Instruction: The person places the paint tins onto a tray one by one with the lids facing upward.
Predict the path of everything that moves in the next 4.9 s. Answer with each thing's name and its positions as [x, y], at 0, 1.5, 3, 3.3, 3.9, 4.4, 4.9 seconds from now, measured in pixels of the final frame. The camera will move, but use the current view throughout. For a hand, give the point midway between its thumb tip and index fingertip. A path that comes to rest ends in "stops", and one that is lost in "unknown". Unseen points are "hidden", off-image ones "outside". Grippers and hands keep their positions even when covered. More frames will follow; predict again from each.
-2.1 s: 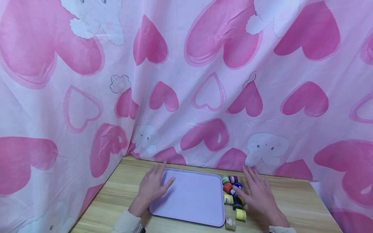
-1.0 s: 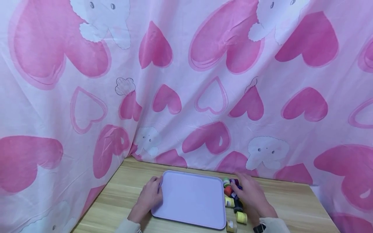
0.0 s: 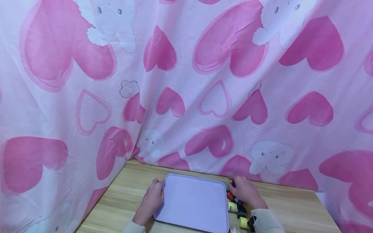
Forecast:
green paint tin: [229, 186] [231, 184] [222, 184] stops
right hand: [229, 186] [229, 186] [220, 188] [220, 188] [220, 187] [232, 186] [239, 186]

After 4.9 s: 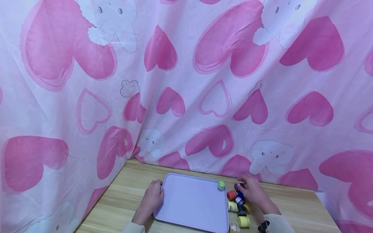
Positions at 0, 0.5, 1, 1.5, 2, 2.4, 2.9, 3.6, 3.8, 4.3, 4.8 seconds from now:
purple paint tin: [238, 186] [238, 187] [238, 186] [238, 186] [238, 184] [237, 184] [235, 181] [230, 178] [228, 177] [224, 178] [220, 179]
right hand: [239, 185] [239, 186] [239, 186] [240, 185] [240, 184] [240, 184] [237, 180] [233, 177] [230, 177] [223, 178] [218, 180]

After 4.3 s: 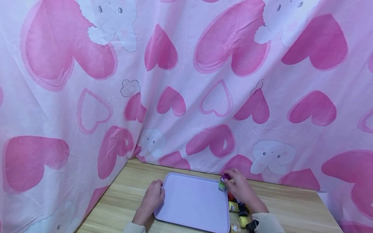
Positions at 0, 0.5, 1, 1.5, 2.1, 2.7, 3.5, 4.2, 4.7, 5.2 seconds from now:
purple paint tin: [225, 178] [220, 179] [217, 179] [216, 181] stops
right hand: [223, 178] [219, 180] [215, 180] [214, 183] [213, 184] [219, 182] [231, 180] [239, 186] [240, 189] [240, 189]

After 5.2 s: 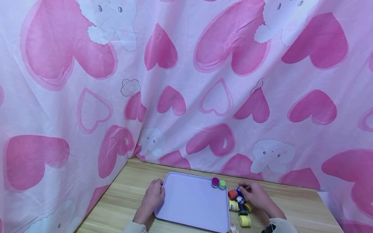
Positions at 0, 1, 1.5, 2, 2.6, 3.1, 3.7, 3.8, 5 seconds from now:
blue paint tin: [240, 190] [239, 190] [240, 190] [240, 190] [239, 187] [236, 184] [233, 182] [232, 181] [221, 178]
right hand: [240, 188] [239, 188] [240, 188] [241, 188] [240, 186] [237, 183] [233, 181] [232, 181] [220, 178]

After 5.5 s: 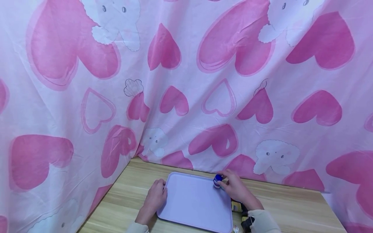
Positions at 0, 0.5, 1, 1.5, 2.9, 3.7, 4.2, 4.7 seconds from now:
blue paint tin: [218, 179] [213, 179] [211, 181] stops
right hand: [217, 180] [213, 180] [210, 182] [210, 183] [214, 181] [230, 181] [236, 189] [236, 194]

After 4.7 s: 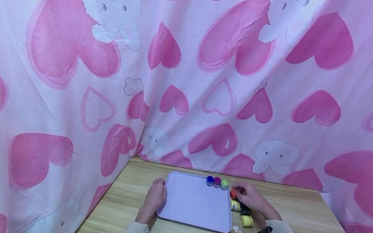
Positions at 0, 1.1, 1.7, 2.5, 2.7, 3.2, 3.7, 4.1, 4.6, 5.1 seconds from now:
orange-red paint tin: [234, 194] [232, 190] [232, 188] [233, 183] [232, 181] [226, 177] [218, 176] [213, 177] [208, 175] [204, 176]
right hand: [235, 193] [233, 189] [234, 191] [233, 186] [231, 183] [225, 179] [217, 178] [212, 179] [206, 177] [203, 178]

